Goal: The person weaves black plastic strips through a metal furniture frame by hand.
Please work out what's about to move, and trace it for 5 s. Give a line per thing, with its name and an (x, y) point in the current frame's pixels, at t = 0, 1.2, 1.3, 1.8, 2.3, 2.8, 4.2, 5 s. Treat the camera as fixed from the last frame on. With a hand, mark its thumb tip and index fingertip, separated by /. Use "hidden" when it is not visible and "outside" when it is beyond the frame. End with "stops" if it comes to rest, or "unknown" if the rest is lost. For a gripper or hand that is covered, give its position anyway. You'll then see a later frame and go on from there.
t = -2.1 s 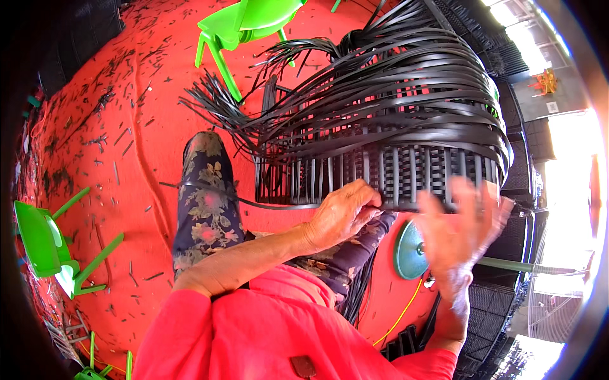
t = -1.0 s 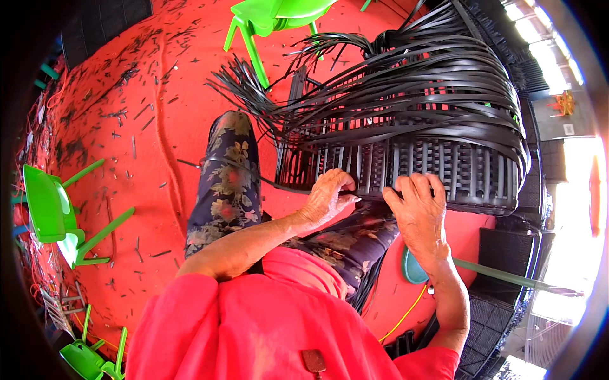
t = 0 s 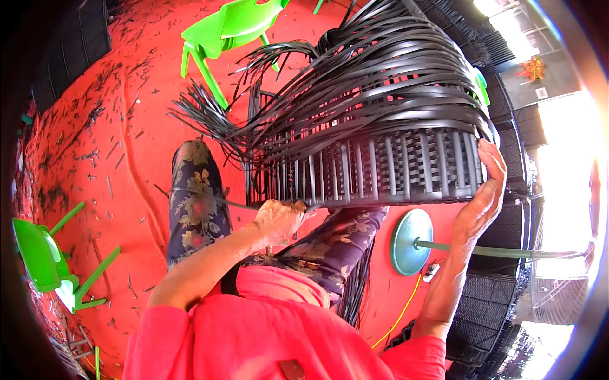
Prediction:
long black plastic strip: (257, 208) (255, 202) (250, 201) (241, 196) (175, 192) (211, 212) (356, 209) (176, 192)
left hand: (308, 214)/(291, 211) (294, 205)/(278, 204) (303, 204)/(286, 201) (275, 198)/(271, 198) (91, 188)/(92, 183) (129, 174)/(136, 152) (331, 232)/(337, 213) (91, 151)/(112, 147)
right hand: (493, 176)/(480, 147) (426, 186)/(469, 169) (436, 183)/(478, 169) (457, 193)/(484, 185) (460, 197)/(485, 190) (413, 229)/(418, 204) (391, 229)/(388, 222) (343, 195)/(342, 187)

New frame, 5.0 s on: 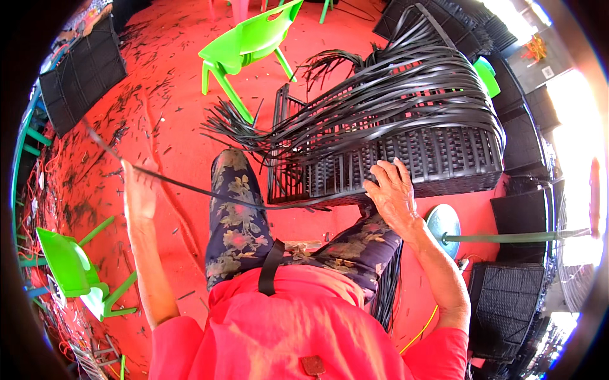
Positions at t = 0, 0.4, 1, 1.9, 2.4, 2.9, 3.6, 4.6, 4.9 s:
black woven furniture frame: (388, 122) (382, 115) (372, 118) (373, 116) (375, 119) (374, 122) (367, 123) (363, 127) (362, 126)
long black plastic strip: (214, 195) (282, 193) (253, 180) (304, 254) (362, 253) (365, 269) (363, 260) (366, 267) (367, 265)
left hand: (125, 161)/(146, 158) (274, 215)/(286, 217) (154, 154)/(169, 152) (402, 244)/(399, 258) (346, 199)/(345, 191) (349, 188)/(353, 175) (329, 189)/(328, 191) (337, 179)/(341, 181) (336, 182)/(340, 185)
right hand: (372, 190)/(371, 182) (357, 190)/(357, 179) (352, 187)/(356, 183) (428, 203)/(412, 187) (411, 198)/(414, 193) (370, 170)/(375, 174) (347, 177)/(352, 179) stops

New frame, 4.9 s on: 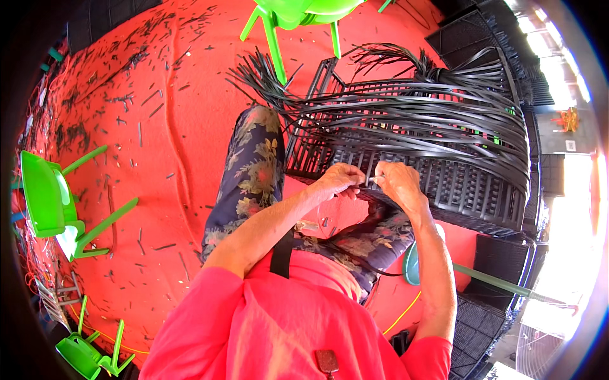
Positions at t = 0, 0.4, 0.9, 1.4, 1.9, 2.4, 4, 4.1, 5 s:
black woven furniture frame: (411, 133) (411, 132) (409, 133) (410, 133) (425, 139) (427, 140) (419, 136) (419, 136) (424, 137)
long black plastic strip: (366, 265) (363, 255) (335, 235) (333, 231) (347, 204) (347, 204) (300, 184) (300, 184) (319, 182)
left hand: (362, 175)/(363, 179) (344, 183)/(343, 184) (339, 170)/(345, 166) (342, 172)/(342, 172) (262, 162)/(260, 162) (312, 177)/(314, 167) (361, 179)/(366, 169) (363, 179)/(367, 170) (379, 194)/(385, 184)
right hand: (376, 174)/(380, 174) (360, 178)/(360, 175) (360, 176)/(365, 176) (359, 173)/(364, 173) (466, 203)/(470, 195) (460, 196)/(460, 192) (393, 190)/(394, 186) (393, 190)/(394, 186) (377, 240)/(377, 233)

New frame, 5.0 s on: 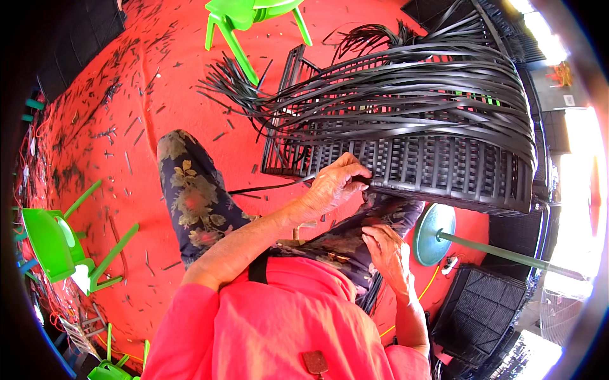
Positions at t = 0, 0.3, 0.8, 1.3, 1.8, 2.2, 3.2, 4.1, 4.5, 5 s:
black woven furniture frame: (400, 116) (402, 117) (400, 115) (392, 118) (390, 117) stops
long black plastic strip: (300, 181) (301, 183) (294, 186) (295, 185) (296, 175) (298, 169) (286, 183) (296, 174) (295, 171) (299, 170)
left hand: (362, 185)/(367, 173) (359, 190)/(364, 187) (345, 179)/(346, 164) (349, 172)/(352, 161) (348, 161)/(352, 154) (341, 176)/(348, 168) (317, 161)/(305, 170) (333, 182)/(334, 168) (332, 181)/(330, 169) (314, 177)/(312, 163)
right hand: (367, 235)/(367, 228) (377, 218)/(379, 208) (376, 187)/(374, 178) (373, 170)/(376, 171) (367, 163)/(367, 162) (369, 177)/(363, 168) (366, 168)/(362, 158) (356, 176)/(356, 174) (354, 179)/(354, 178) (346, 182)/(345, 175)

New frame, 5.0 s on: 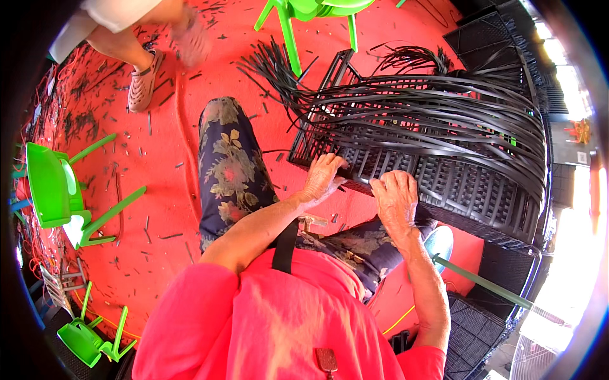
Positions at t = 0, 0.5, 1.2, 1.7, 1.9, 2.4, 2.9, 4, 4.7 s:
long black plastic strip: (328, 167) (331, 177) (336, 174) (334, 176) (335, 176) (333, 175) (332, 174) (327, 176) (350, 180)
left hand: (341, 177)/(344, 164) (341, 180)/(335, 173) (394, 182)/(394, 175) (399, 186)/(398, 185) (396, 189)/(393, 188) (381, 190)/(387, 178) (379, 191)/(384, 183) (306, 179)/(302, 181) (348, 180)/(344, 172)
right hand: (377, 188)/(377, 181) (369, 184)/(370, 180) (420, 196)/(427, 188) (423, 188)/(425, 184) (419, 200)/(421, 187) (412, 202)/(413, 185) (401, 199)/(402, 194) (431, 206)/(429, 193) (422, 199)/(429, 191)

